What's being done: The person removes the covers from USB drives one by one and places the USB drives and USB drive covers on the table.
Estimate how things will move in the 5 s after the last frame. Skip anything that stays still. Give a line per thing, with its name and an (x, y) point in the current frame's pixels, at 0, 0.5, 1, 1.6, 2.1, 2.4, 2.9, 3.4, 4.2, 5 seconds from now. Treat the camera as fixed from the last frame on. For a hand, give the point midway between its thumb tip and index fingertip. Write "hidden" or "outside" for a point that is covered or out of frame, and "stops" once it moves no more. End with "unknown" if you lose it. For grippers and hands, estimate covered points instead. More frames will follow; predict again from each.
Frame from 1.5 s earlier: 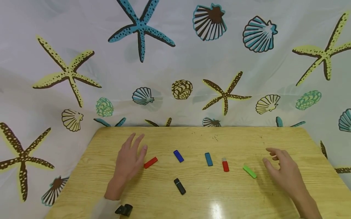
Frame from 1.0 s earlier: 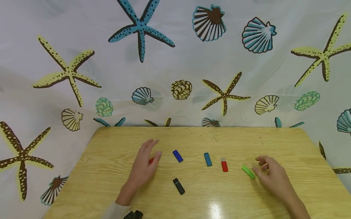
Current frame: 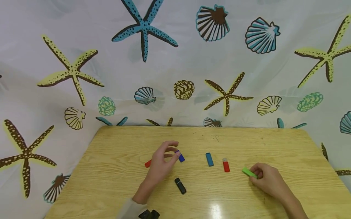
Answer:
green USB drive: (251, 174) (243, 166) (235, 161) (224, 155) (216, 153) (215, 152) (215, 153) (213, 155) (213, 156) (214, 158)
green USB cap: (245, 170) (236, 162) (228, 159) (217, 153) (209, 152) (207, 151) (207, 152) (205, 154) stops
left hand: (171, 144) (178, 145) (184, 146) (191, 147) (196, 148) (198, 147) (197, 148) (195, 149) stops
right hand: (233, 169) (227, 160) (220, 157) (210, 151) (203, 150) (201, 149) (202, 150) (199, 152) (200, 153) (201, 154)

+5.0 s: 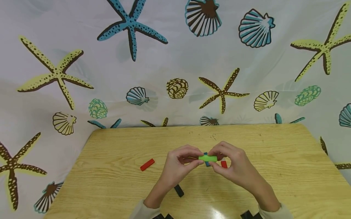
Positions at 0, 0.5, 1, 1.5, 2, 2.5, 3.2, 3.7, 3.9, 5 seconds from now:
green USB drive: (210, 159) (209, 159) (212, 159) (219, 152) (226, 149) (236, 145) (241, 143) (238, 144) stops
green USB cap: (201, 158) (200, 158) (199, 158) (189, 151) (189, 149) (189, 149) (187, 148) (187, 148) (188, 148) (203, 150)
left hand: (191, 153) (191, 153) (188, 153) (180, 147) (180, 145) (180, 145) (179, 144) (179, 144) (180, 144) (193, 146)
right hand: (197, 155) (196, 156) (200, 156) (205, 149) (214, 147) (222, 143) stops

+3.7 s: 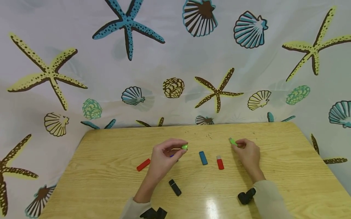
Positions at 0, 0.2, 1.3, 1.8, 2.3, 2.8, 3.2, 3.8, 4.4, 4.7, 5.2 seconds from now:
green USB cap: (185, 147) (185, 147) (200, 148) (213, 146) (223, 144) stops
left hand: (176, 143) (177, 143) (190, 145) (201, 142) (209, 139) (211, 139) (211, 139) (207, 139) (200, 141) (195, 144) (189, 145)
right hand: (220, 140) (219, 141) (219, 140) (221, 141) (219, 149) (212, 157) (209, 158) stops

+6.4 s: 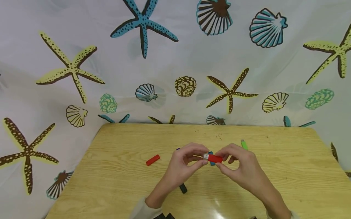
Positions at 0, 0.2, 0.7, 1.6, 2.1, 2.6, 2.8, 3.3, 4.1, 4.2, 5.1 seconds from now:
red USB drive with silver plug: (214, 159) (215, 159) (215, 160) (215, 161) (215, 161) (216, 162) (216, 162) (216, 164) (217, 166) (217, 166) (235, 153)
clear USB cap: (206, 156) (206, 156) (207, 158) (206, 159) (206, 160) (206, 161) (205, 161) (206, 163) (207, 165) (207, 165) (193, 153)
left hand: (196, 151) (196, 152) (196, 153) (195, 154) (195, 155) (195, 156) (195, 156) (195, 157) (196, 160) (196, 160) (184, 150)
right hand: (203, 156) (204, 156) (203, 156) (203, 157) (204, 156) (204, 158) (204, 158) (204, 159) (206, 161) (206, 161) (223, 150)

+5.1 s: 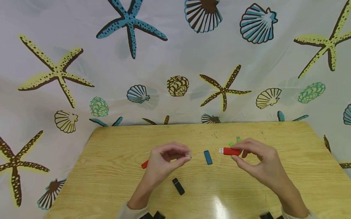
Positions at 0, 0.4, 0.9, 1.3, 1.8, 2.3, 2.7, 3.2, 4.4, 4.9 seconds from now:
red USB drive with silver plug: (230, 151) (233, 147) (230, 143) (226, 143) (224, 144) (222, 145) stops
clear USB cap: (188, 155) (186, 151) (184, 150) (182, 147) (181, 147) (179, 146) (179, 146) (182, 148) (200, 144) (210, 145)
left hand: (178, 151) (177, 148) (175, 146) (174, 144) (173, 143) (172, 142) (171, 142) (174, 143) (191, 140) (199, 139)
right hand: (218, 149) (221, 144) (217, 142) (214, 141) (211, 141) (209, 143) (209, 143) (209, 143) (208, 148) (203, 153)

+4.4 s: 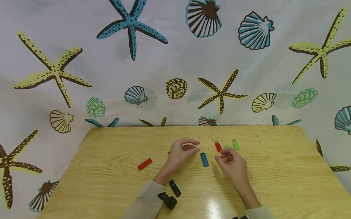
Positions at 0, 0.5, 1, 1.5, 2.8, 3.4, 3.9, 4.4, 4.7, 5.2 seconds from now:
clear USB cap: (197, 147) (207, 147) stops
teal-blue USB drive: (205, 159) (205, 159) (204, 159) (204, 160) (207, 159) (212, 158) (211, 160) (210, 155) (210, 159) (205, 161)
left hand: (188, 142) (196, 142) (197, 142) (198, 142) (184, 143) (183, 150) (183, 151) (182, 151) (185, 153) (187, 158)
right hand: (204, 150) (200, 155) (195, 156) (195, 156) (197, 157) (201, 152) (195, 152) (198, 149) (198, 152) (196, 154)

